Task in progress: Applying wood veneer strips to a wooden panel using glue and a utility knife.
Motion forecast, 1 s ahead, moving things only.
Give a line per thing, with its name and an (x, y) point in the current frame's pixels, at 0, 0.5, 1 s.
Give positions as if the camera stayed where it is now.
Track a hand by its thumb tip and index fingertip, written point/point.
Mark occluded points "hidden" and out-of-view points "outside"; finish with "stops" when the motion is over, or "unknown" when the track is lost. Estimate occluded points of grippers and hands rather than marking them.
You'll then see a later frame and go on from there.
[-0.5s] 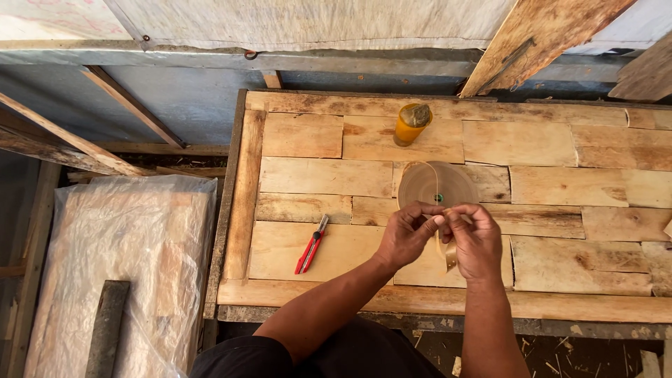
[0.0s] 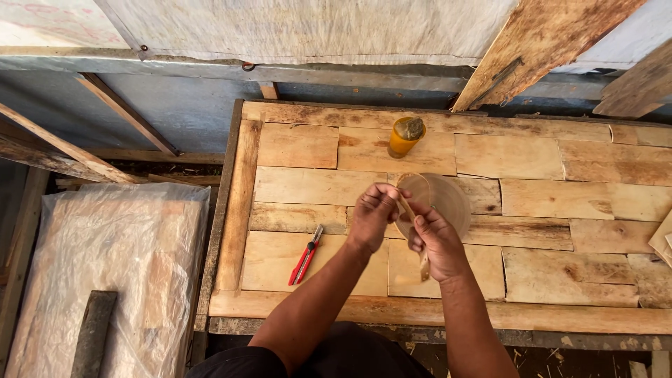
thin tan veneer tape strip: (412, 212) (400, 195) (394, 164)
left hand: (396, 193)/(398, 194) (340, 159)/(371, 158) (373, 151)/(374, 154)
right hand: (418, 217)/(409, 204) (403, 203)/(400, 208) (399, 164)/(400, 169)

